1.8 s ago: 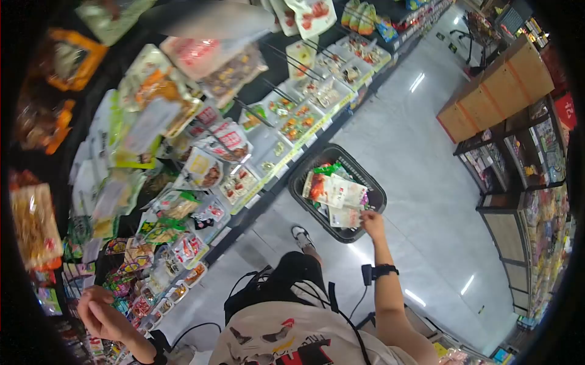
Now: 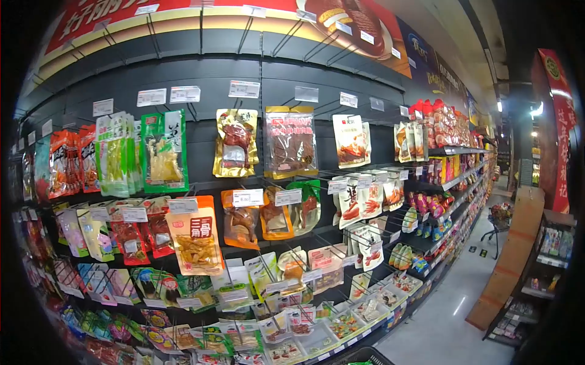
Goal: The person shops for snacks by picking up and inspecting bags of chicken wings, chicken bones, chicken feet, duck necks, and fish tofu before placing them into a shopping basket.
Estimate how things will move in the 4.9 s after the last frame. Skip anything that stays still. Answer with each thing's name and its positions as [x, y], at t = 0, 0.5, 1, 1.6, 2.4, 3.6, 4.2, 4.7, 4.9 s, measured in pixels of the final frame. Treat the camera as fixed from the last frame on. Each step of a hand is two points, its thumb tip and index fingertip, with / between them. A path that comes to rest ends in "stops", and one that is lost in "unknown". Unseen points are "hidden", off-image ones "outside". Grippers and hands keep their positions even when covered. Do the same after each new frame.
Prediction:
white pouch of roasted chicken bones with orange-brown picture: hidden hidden [482, 318] [496, 280] [442, 248] [395, 143] [388, 134] [384, 134] [382, 134]

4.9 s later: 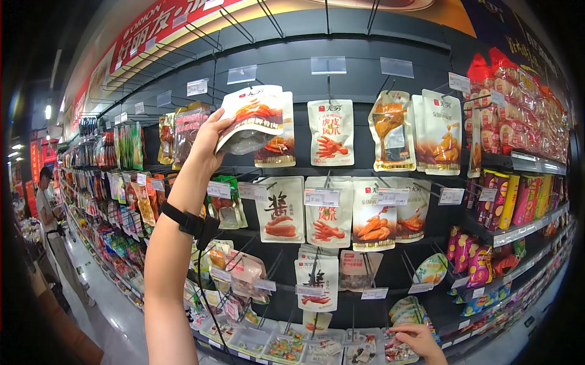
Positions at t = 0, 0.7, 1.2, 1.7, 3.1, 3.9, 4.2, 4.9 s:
white pouch of roasted chicken bones with orange-brown picture: [250, 119] [257, 132] hidden hidden hidden [261, 146] stops
white pouch of chicken feet with red lettering: hidden hidden outside outside outside [301, 360] [324, 360] [323, 354]
left hand: [231, 119]/[227, 109] [248, 141]/[236, 125] [209, 322]/[211, 312] outside outside outside outside outside
right hand: [397, 335]/[391, 331] [397, 347]/[392, 342] outside/[360, 363] outside outside outside outside outside

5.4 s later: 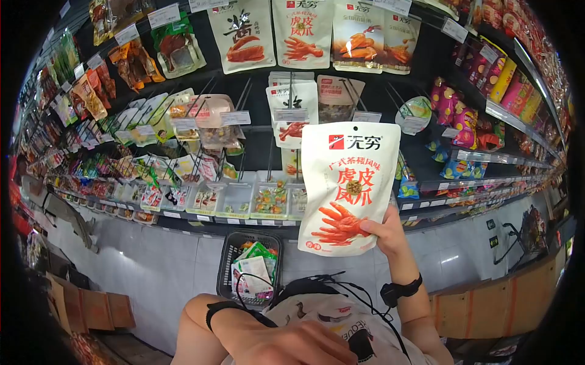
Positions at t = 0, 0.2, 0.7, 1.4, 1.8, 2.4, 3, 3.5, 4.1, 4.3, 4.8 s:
white pouch of chicken feet with red lettering: [347, 189] [349, 192] [347, 200] [351, 195] [350, 160] [318, 97] [313, 54] [312, 55] [313, 47] [301, 55] [301, 55]
left hand: outside outside outside [370, 329]/[384, 315] [337, 172]/[306, 122] [324, 110]/[302, 86] [297, 55]/[286, 37] [292, 54]/[284, 39] [279, 66]/[259, 42] [230, 113]/[221, 94] [222, 198]/[224, 193]
right hand: [361, 224]/[358, 203] [363, 228]/[360, 206] [360, 235]/[358, 214] [371, 232]/[367, 212] [378, 199]/[370, 181] [353, 118]/[341, 104] [321, 63]/[320, 59] [316, 62]/[314, 58] [327, 68]/[338, 53] [342, 110]/[345, 89] [372, 261]/[376, 258]

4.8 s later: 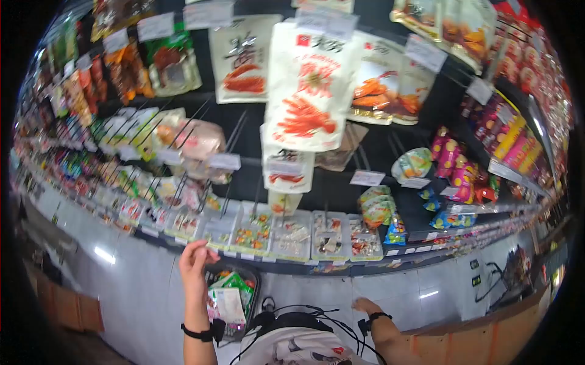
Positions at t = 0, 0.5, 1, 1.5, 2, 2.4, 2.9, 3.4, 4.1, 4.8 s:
white pouch of braised duck with large dark character: [228, 304] [228, 304] [228, 304] [228, 304] [228, 304] [227, 305] [196, 300] [163, 304] [286, 355] outside
left hand: [202, 250]/[204, 243] [196, 323]/[200, 321] [199, 347]/[201, 346] [182, 364]/outside [199, 361]/[202, 362] outside [184, 345]/[188, 344] [156, 323]/[159, 304] outside/[274, 360] outside
right hand: [352, 307]/[355, 304] [343, 320]/[342, 322] [291, 295]/[289, 294] [232, 283]/[234, 282] [231, 288]/[233, 281] [233, 295]/[235, 293] [200, 309]/[201, 307] [187, 343]/[181, 337] outside outside

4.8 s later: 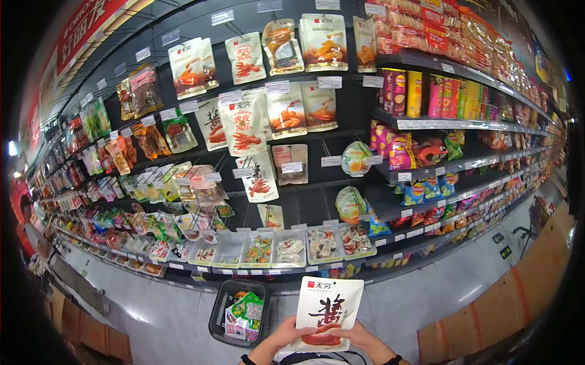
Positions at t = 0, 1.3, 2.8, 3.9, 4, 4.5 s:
white pouch of braised duck with large dark character: [325, 313] [269, 287] [202, 197] [235, 139] [235, 142] [243, 144]
left hand: [316, 329]/[317, 321] [238, 308]/[244, 298] [161, 212]/[155, 193] [181, 157]/[182, 143] stops
right hand: [330, 332]/[329, 316] [269, 299]/[268, 292] [175, 192]/[190, 172] [197, 133]/[207, 114] [196, 133]/[206, 115] [198, 131]/[203, 118]

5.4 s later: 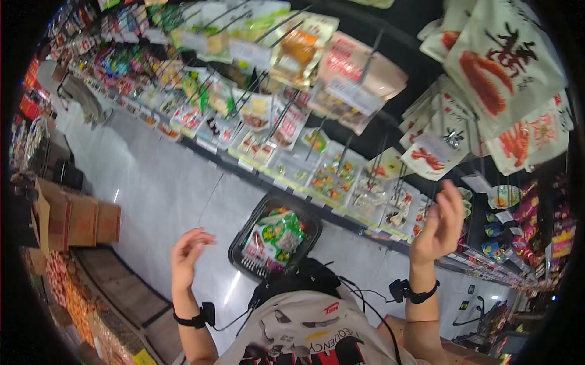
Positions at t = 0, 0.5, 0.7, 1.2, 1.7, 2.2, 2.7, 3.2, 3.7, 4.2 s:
green and white snack bag with clear window: [281, 235] [281, 235] [281, 235] [278, 241] [260, 249] [191, 286] [244, 310] [258, 337] outside outside
left hand: [205, 247]/[204, 232] [198, 281]/[199, 275] [221, 320]/[221, 317] [247, 341]/[248, 341] [218, 302]/[223, 300] [196, 301]/[194, 284] [234, 325]/[237, 305] [256, 350]/[257, 330] outside outside
right hand: [435, 204]/[439, 191] [294, 233]/[296, 233] [296, 236]/[297, 236] [289, 234]/[290, 228] [272, 260]/[272, 258] [217, 329]/[215, 322] [253, 331]/[254, 315] [270, 347]/[273, 330] outside outside

